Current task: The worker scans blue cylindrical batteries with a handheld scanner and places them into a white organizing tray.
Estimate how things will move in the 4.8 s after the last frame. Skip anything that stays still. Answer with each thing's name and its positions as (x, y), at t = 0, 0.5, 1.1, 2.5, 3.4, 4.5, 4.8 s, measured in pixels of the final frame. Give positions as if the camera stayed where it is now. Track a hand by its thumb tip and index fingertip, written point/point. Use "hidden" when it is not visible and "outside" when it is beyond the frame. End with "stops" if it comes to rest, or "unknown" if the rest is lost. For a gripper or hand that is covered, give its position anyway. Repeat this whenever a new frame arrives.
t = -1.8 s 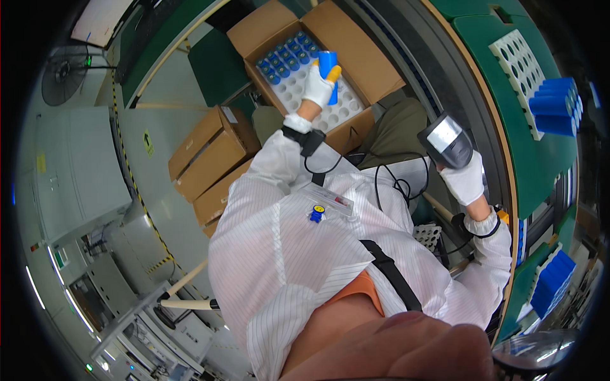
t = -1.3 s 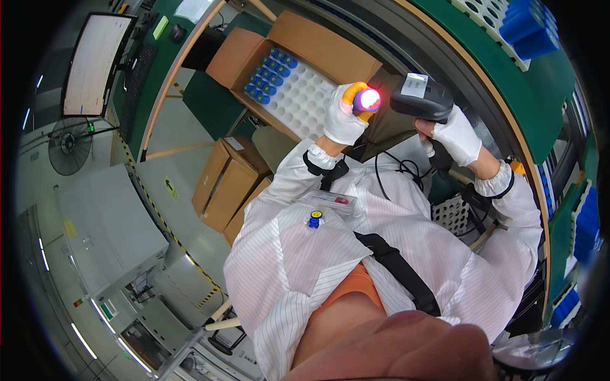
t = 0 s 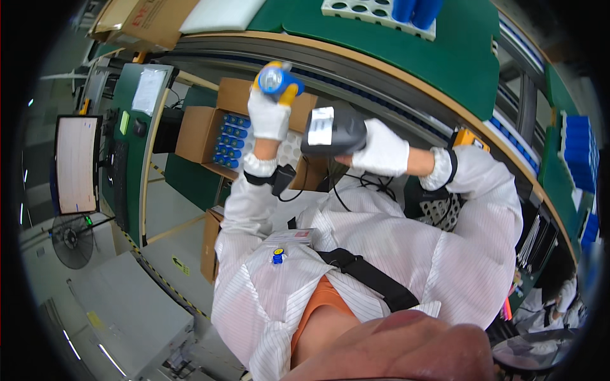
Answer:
blue cylindrical battery: (275, 81) outside outside stops
black handheld barcode scanner: (334, 132) (346, 132) (345, 134) (357, 103) (368, 109) (483, 53) (471, 32)
open cardboard box of batteries: (250, 145) (250, 145) (250, 145) (257, 150) (260, 151) stops
left hand: (294, 86)/(277, 66) outside outside (303, 167)/(303, 165) (302, 167)/(303, 166) (310, 179)/(304, 176) (303, 177)/(303, 176)
right hand: (335, 159)/(330, 143) (348, 163)/(343, 148) (346, 162)/(344, 146) (355, 124)/(349, 115) (365, 137)/(361, 127) (472, 52)/(470, 53) (472, 27)/(475, 27)

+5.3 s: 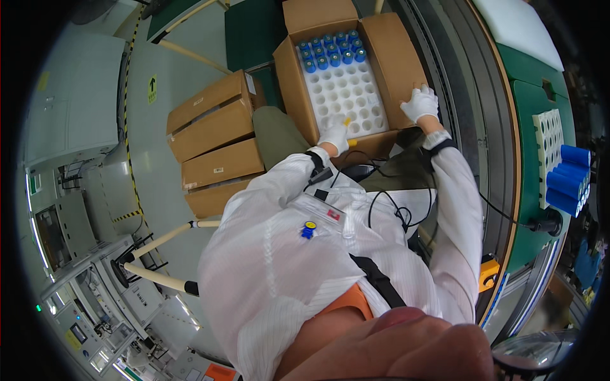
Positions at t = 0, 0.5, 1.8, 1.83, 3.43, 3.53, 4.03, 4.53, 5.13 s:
open cardboard box of batteries: (342, 84) (341, 86) (335, 63) (336, 62) (324, 82) (325, 84) stops
left hand: (348, 140)/(344, 121) (314, 118)/(305, 114) (295, 79)/(289, 77) (295, 79)/(288, 76) (297, 129)/(296, 127) (298, 131)/(297, 129) (298, 133)/(295, 132) (333, 146)/(337, 141) (331, 157)/(329, 151)
right hand: (402, 104)/(414, 90) (390, 120)/(394, 119) (372, 100)/(375, 101) (372, 99)/(375, 101) (350, 113)/(354, 114) (350, 116)/(355, 117) (346, 123)/(350, 126) (354, 105)/(362, 107) (381, 44)/(388, 24)

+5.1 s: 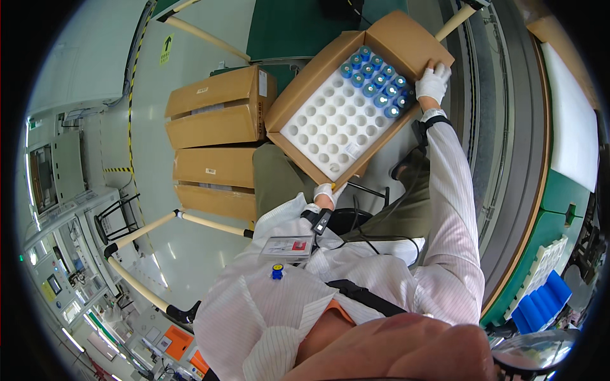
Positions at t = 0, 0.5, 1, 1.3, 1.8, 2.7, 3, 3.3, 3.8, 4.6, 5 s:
open cardboard box of batteries: (347, 110) (351, 115) (356, 103) (358, 103) (358, 99) (371, 93) (364, 94) (362, 97) (359, 101) (356, 109) (357, 107)
left hand: (329, 182)/(330, 174) (315, 174)/(313, 166) (283, 116)/(287, 112) (284, 80)/(279, 76) (350, 140)/(345, 136) (327, 111)/(323, 106) (315, 114)/(312, 108) (313, 119)/(310, 112) (315, 126)/(306, 116) (353, 160)/(352, 155) (356, 161)/(356, 159)
right hand: (419, 80)/(435, 62) (432, 113)/(432, 107) (419, 149)/(421, 149) (387, 170)/(389, 173) (369, 167)/(376, 173) (409, 148)/(413, 153) (391, 163)/(408, 156) (383, 174)/(406, 154) (380, 178)/(396, 168) (397, 176)/(404, 173) (527, 341)/(532, 350)

